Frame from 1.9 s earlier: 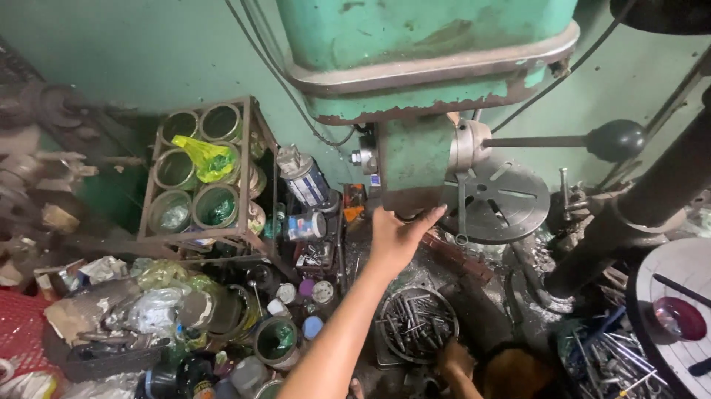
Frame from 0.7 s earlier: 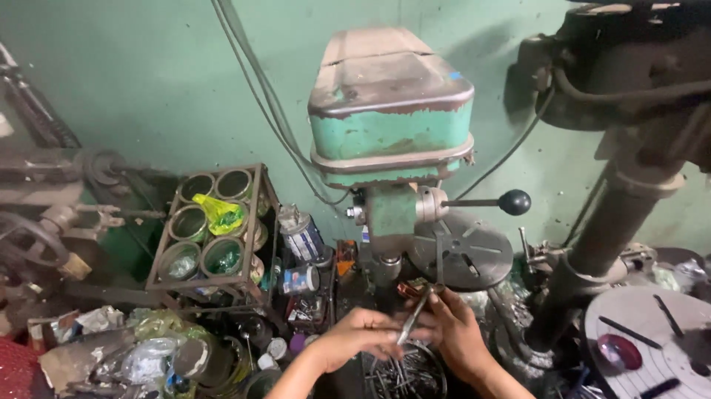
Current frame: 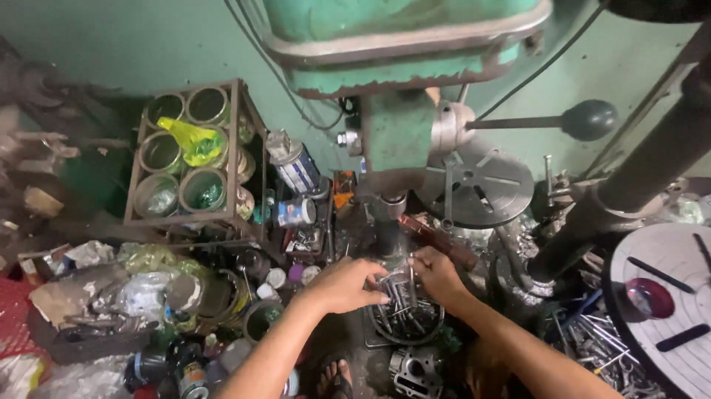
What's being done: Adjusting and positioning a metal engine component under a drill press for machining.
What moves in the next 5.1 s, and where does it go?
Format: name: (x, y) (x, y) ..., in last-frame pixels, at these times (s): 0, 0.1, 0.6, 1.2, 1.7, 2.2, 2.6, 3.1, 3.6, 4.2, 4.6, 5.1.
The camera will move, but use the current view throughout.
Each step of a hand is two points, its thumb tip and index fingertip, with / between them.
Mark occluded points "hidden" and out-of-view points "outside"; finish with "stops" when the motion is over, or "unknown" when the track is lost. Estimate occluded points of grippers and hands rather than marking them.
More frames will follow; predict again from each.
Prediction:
steel cutting bit: hidden hidden hidden hidden (362, 277) (398, 278) (409, 273) (391, 249) hidden hidden hidden hidden
left hand: (387, 298)/(389, 278) (382, 300)/(381, 278) (369, 300)/(368, 270) (376, 305)/(376, 273) (333, 304)/(330, 291) (383, 324)/(388, 319) (402, 320)/(398, 325) (387, 223)/(373, 192) (437, 191)/(416, 193) (430, 213)/(398, 222) (430, 196)/(412, 214) (423, 221)/(415, 220)
right hand: (412, 259)/(417, 258) (414, 274)/(421, 282) (418, 298)/(425, 302) (379, 317)/(380, 314) (361, 280)/(359, 281) (401, 281)/(393, 272) (413, 268)/(405, 266) (391, 242)/(390, 233) (402, 231)/(392, 216) (389, 233)/(397, 205) (394, 233)/(388, 212) (392, 231)/(392, 232)

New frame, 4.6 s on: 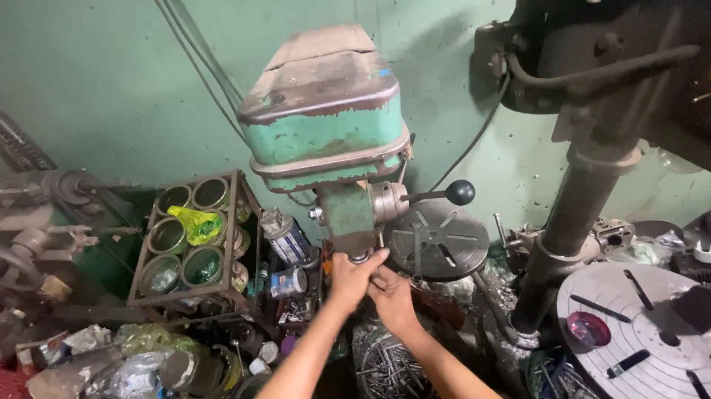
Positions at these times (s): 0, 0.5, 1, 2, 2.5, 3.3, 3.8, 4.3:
left hand: (384, 248)/(373, 264) (381, 269)/(376, 269) (383, 244)/(374, 250) (384, 249)/(370, 242) (374, 273)/(367, 275) (336, 251)/(345, 233) (327, 254)/(320, 236) (318, 246)/(325, 236)
right hand: (361, 282)/(355, 265) (359, 281)/(359, 281) (362, 282)/(358, 278) (361, 283)/(358, 275) (354, 281)/(357, 284) (357, 280)/(360, 277) stops

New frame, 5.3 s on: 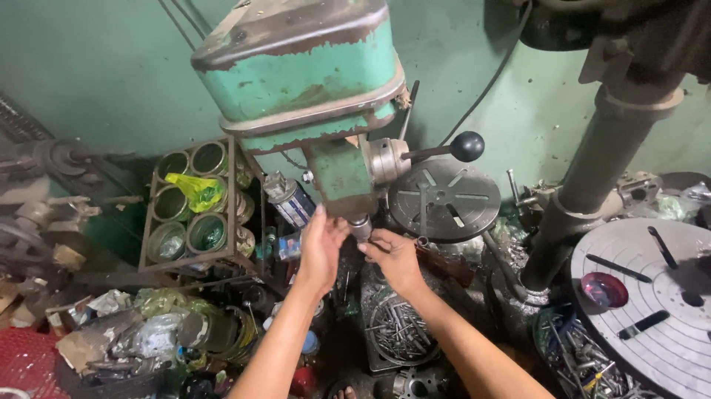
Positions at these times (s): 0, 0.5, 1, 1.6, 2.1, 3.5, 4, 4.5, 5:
left hand: (321, 207)/(339, 198) (391, 224)/(382, 215) (385, 205)/(374, 213) (388, 217)/(372, 221) (365, 237)/(353, 240) (359, 285)/(369, 293) (359, 267)/(375, 267) (352, 257)/(360, 284) (356, 260)/(356, 283)
right hand: (359, 244)/(363, 235) (359, 245)/(360, 236) (362, 243)/(358, 237) (360, 241)/(357, 235) (405, 319)/(407, 317) (366, 257)/(363, 256) (361, 235)/(370, 240) (365, 211)/(336, 226) (368, 210)/(343, 217)

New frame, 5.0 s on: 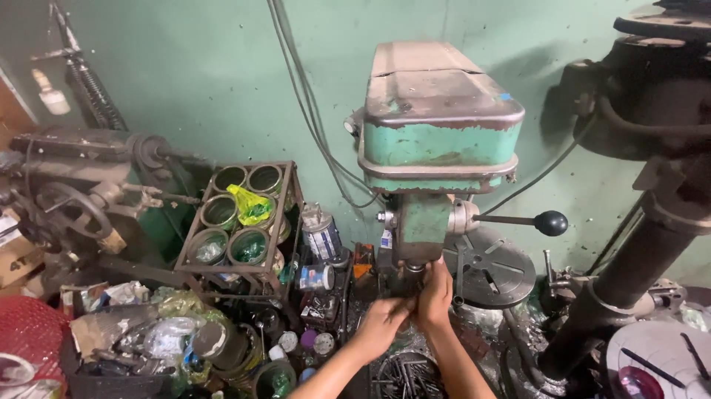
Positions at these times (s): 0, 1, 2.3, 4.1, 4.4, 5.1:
left hand: (412, 302)/(409, 325) (412, 301)/(424, 308) (411, 300)/(420, 312) (382, 381)/(378, 366) (382, 368)/(356, 340) (391, 347)/(385, 323)

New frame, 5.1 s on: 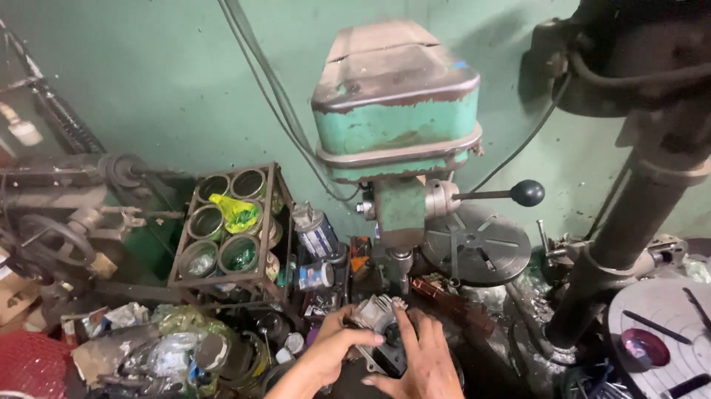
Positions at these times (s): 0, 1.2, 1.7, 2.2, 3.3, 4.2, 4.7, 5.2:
finned metal cylinder head: (380, 332) (375, 311) (372, 310) (374, 316) (355, 305) (375, 325) (392, 356) (408, 362)
left hand: (380, 339)/(374, 316) (387, 343)/(353, 304) (385, 337)/(354, 306) (378, 331)/(361, 304) (357, 319)/(329, 287) (364, 320)/(340, 296) (388, 348)/(382, 317) (398, 341)/(400, 321)
right hand: (365, 376)/(397, 305) (399, 335)/(400, 321) (396, 336)/(401, 326) (392, 340)/(398, 324) (400, 337)/(406, 327) (392, 345)/(397, 323) (395, 372)/(404, 326) (414, 369)/(419, 313)

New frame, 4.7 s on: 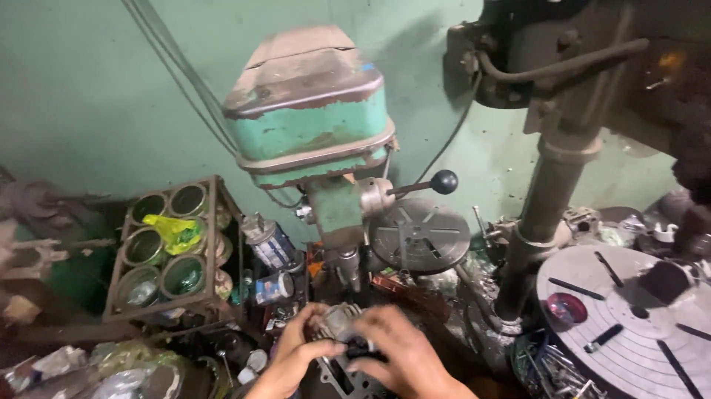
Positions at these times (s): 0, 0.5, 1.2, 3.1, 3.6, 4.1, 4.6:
finned metal cylinder head: (344, 352) (359, 355) (393, 360) hidden hidden (437, 357) (451, 333)
left hand: (340, 345)/(333, 316) (347, 336)/(351, 316) (387, 341)/(396, 321) (587, 332)/(563, 309) (582, 330)/(564, 309) (562, 308)/(560, 288) (444, 357)/(433, 342)
right hand: (346, 367)/(352, 321) (364, 360)/(368, 306) (396, 373)/(407, 320) unknown

